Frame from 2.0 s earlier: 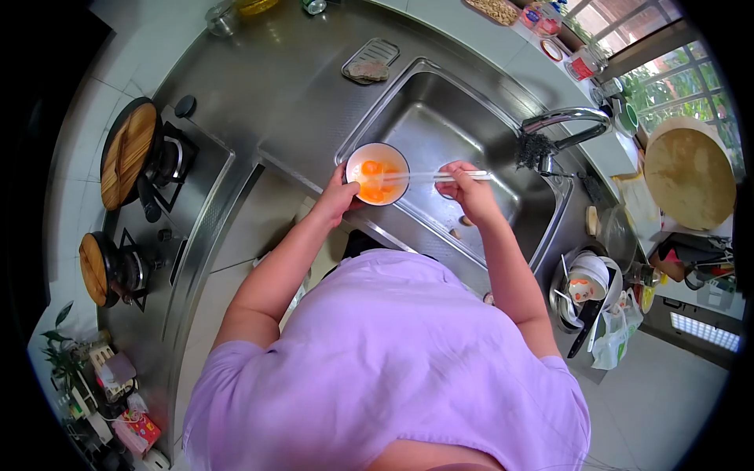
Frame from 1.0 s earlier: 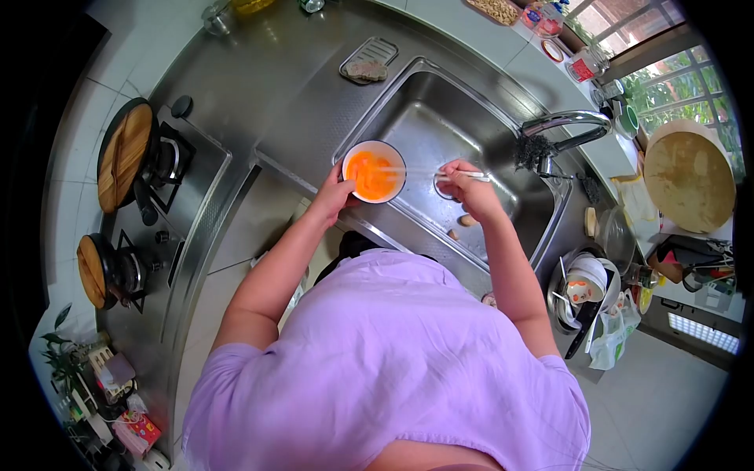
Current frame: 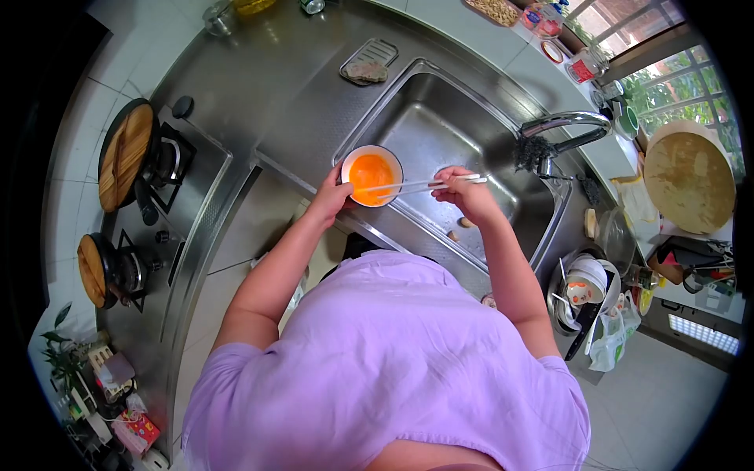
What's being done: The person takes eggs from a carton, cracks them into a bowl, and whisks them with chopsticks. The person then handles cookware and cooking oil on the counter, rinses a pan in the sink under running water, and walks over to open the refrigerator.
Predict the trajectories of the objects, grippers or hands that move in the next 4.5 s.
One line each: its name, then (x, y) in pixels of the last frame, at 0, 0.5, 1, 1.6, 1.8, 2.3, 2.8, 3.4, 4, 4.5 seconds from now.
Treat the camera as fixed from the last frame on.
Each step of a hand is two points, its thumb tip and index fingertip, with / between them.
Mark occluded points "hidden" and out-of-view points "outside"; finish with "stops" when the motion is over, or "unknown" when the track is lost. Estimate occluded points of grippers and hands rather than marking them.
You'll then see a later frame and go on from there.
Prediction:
white bowl with dark rim: (372, 177) (370, 176) (369, 176) (364, 176) (363, 176) (361, 177) (359, 177) (350, 171) (332, 161) (300, 145)
pair of white chopsticks: (424, 184) (428, 175) (429, 169) (420, 182) (420, 184) (418, 186) (414, 184) (419, 170) (418, 155) (307, 142)
left hand: (352, 189)/(348, 165) (350, 188)/(347, 163) (350, 186)/(345, 161) (345, 187)/(340, 162) (344, 188)/(339, 164) (342, 190)/(337, 164) (339, 188)/(335, 164) (332, 185)/(330, 162) (315, 179)/(313, 162) (292, 164)/(288, 148)
right hand: (445, 174)/(436, 179) (453, 163)/(445, 167) (449, 166)/(441, 169) (435, 176)/(429, 179) (433, 176)/(428, 178) (436, 174)/(431, 177) (430, 175)/(422, 179) (442, 164)/(434, 166) (450, 153)/(441, 154) (326, 169)/(311, 162)

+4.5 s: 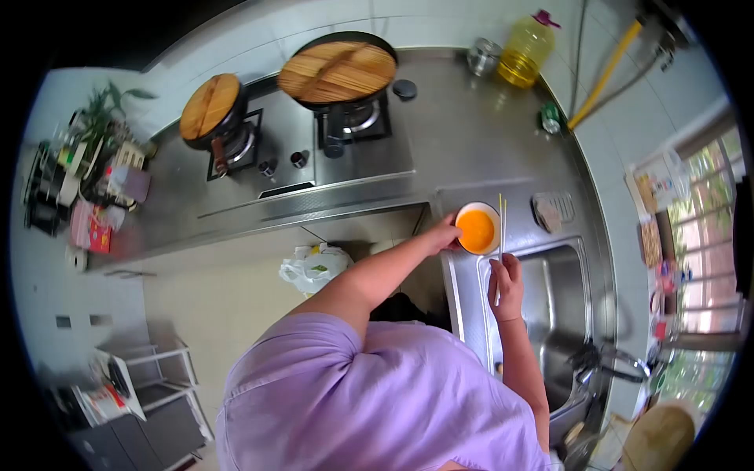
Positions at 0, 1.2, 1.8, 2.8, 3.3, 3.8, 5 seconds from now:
pair of white chopsticks: (502, 245) (475, 227) stops
small round wooden lid: (210, 106) (210, 106) (210, 106) (153, 148) (164, 200) stops
black wok with wooden handle: (218, 121) (218, 121) (218, 121) (218, 121) (218, 121) (218, 121) (245, 76)
black stove knob: (267, 168) (267, 168) (267, 168) (274, 169) (282, 170) (287, 171) (268, 169)
left hand: (462, 235)/(465, 219) (288, 366)/(289, 365) (175, 224)/(165, 211) (138, 164)/(138, 170) (159, 212)/(155, 216) (163, 215)/(159, 215) (193, 187)/(206, 184)
right hand: (495, 274)/(493, 261) (507, 273)/(517, 248) (265, 215)/(278, 209) (267, 175)/(275, 168) (280, 181)/(280, 172) (286, 179)/(284, 170) (185, 222)/(199, 201)

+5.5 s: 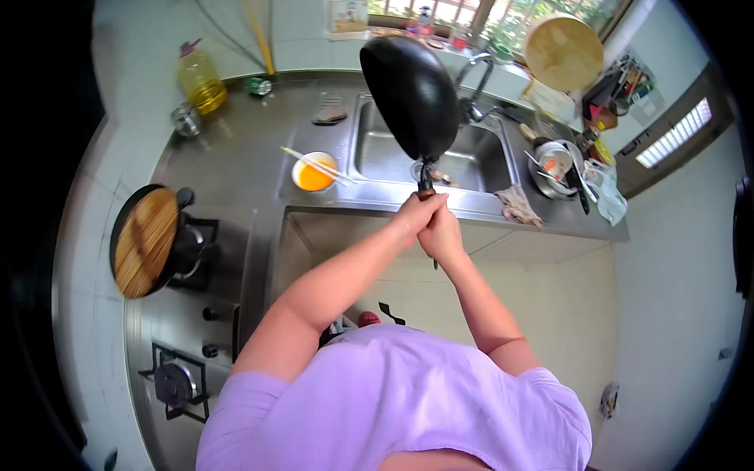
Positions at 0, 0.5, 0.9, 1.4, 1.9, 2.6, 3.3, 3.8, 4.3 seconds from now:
black wok with wooden handle: (412, 97) (422, 92) (332, 98) (130, 336) (152, 400) stops
left hand: (446, 196)/(444, 204) (446, 168)/(446, 180) (343, 205)/(345, 195) (192, 406)/(189, 389) (187, 439)/(189, 429) (195, 440)/(200, 425) (261, 346)/(256, 339) (284, 335)/(281, 329) (318, 242)/(316, 239)
right hand: (418, 217)/(425, 200) (426, 187)/(436, 173) (334, 224)/(330, 202) (207, 420)/(197, 410) (197, 448)/(197, 445) (207, 429)/(212, 427) (270, 322)/(269, 326) (314, 300)/(313, 302) (337, 155)/(328, 154)

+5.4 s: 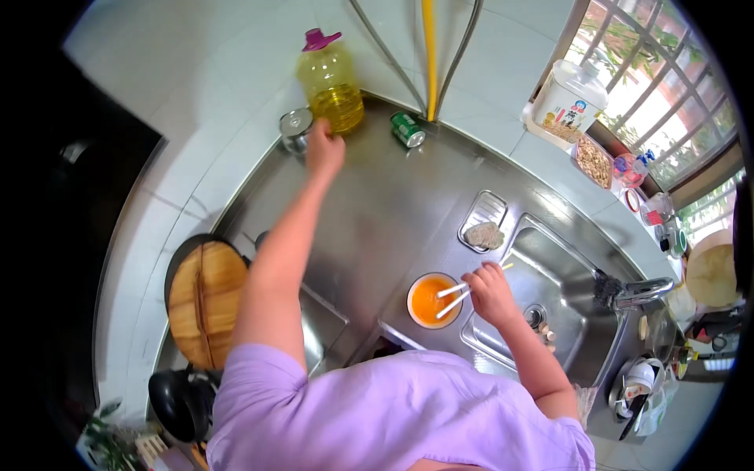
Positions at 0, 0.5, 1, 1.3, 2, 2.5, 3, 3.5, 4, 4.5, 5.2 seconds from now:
white bowl with dark rim: (435, 300) (435, 304) (435, 302) (433, 299) (409, 351) outside outside (244, 467) (240, 468) (241, 469) (227, 463)
pair of white chopsticks: (467, 291) (463, 290) (457, 292) (455, 286) (417, 335) (319, 470) outside (234, 461) (233, 464) (236, 464) (218, 455)
small round wooden lid: (212, 461) (212, 461) (212, 461) (212, 461) (212, 461) (212, 461) (212, 461) (212, 461) (212, 461) (212, 461) outside
large cooking oil bottle with purple cap: (330, 85) (335, 91) (335, 102) (339, 133) outside outside outside outside (154, 442) (151, 427) (150, 423)
left hand: (336, 138)/(327, 125) (329, 62)/(319, 45) (318, 47)/(309, 56) (312, 58)/(302, 68) outside unknown
right hand: (473, 288)/(468, 280) (464, 297)/(469, 289) (458, 300)/(460, 293) (457, 299)/(459, 293) (427, 358)/(434, 353) outside outside (237, 470)/(241, 466) outside outside (220, 466)/(224, 464)

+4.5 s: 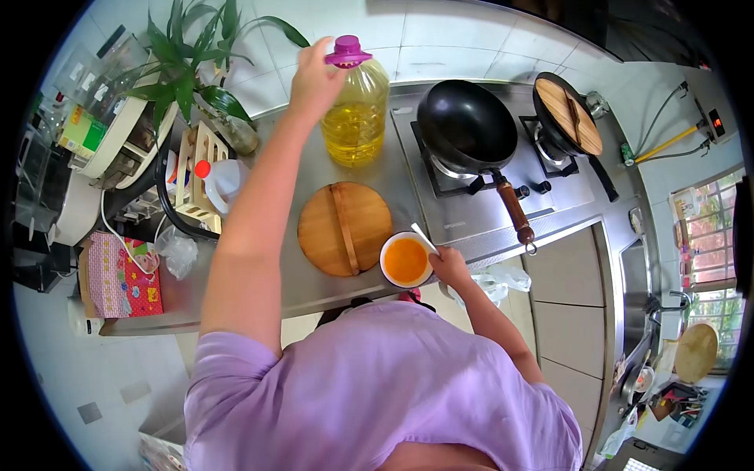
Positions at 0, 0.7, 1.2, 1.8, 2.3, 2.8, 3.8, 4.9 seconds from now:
white bowl with dark rim: (406, 259) (391, 240) (327, 219) (323, 214) stops
pair of white chopsticks: (429, 244) (410, 218) (357, 199) (330, 205) (275, 247) (247, 260) (273, 250) (276, 240)
small round wooden lid: (344, 228) (302, 260) (267, 275) (256, 274) (249, 268) (257, 273) stops
left hand: (345, 67)/(334, 55) (303, 276)/(291, 262) (265, 290)/(256, 282) (249, 287)/(239, 277) (251, 294)/(249, 294) (235, 296)/(233, 299) (271, 283)/(264, 287) (292, 249)/(277, 226)
right hand: (433, 255)/(434, 255) (416, 231)/(418, 232) (351, 209)/(357, 212) (309, 218)/(304, 211) (255, 284)/(251, 276) (366, 238)/(351, 220) (425, 232)/(420, 227) (442, 223)/(439, 220)

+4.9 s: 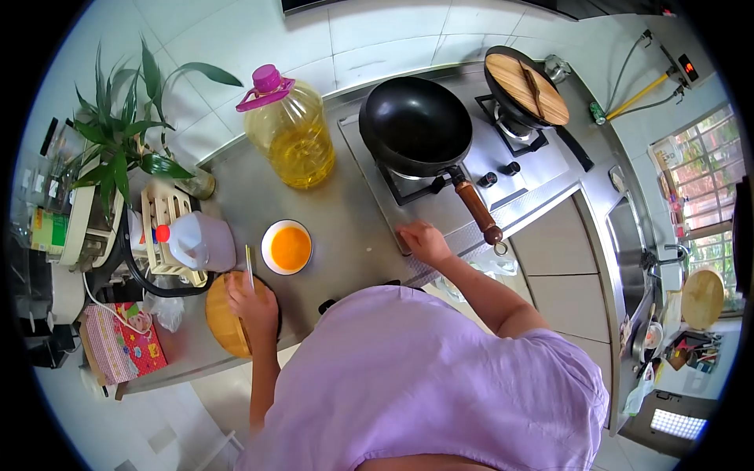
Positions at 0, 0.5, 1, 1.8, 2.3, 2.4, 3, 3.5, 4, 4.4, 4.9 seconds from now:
pair of white chopsticks: (250, 280) (258, 299) stops
large round wooden lid: (527, 88) (527, 88) (533, 89) (525, 89) (585, 97) (602, 119) (607, 196) (594, 204) stops
perforated metal steamer plate: hidden hidden hidden hidden (519, 94) (519, 94) (519, 94) (519, 94) (521, 93) (590, 91) (573, 134)
left hand: (263, 290)/(243, 272) (283, 295)/(269, 273) (324, 293)/(314, 270) (407, 283)/(403, 257) (408, 299)/(407, 288) (418, 299)/(417, 292) (531, 245)/(528, 236) (553, 112)/(545, 109) (531, 86)/(519, 88) (599, 88)/(589, 87) (581, 134)/(575, 133)
right hand: (405, 234)/(402, 230) (443, 242)/(442, 239) (549, 99)/(559, 103) (533, 89)/(539, 92) (602, 104)/(602, 111) (617, 127)/(617, 134) (615, 202)/(617, 206) (605, 211)/(608, 213) stops

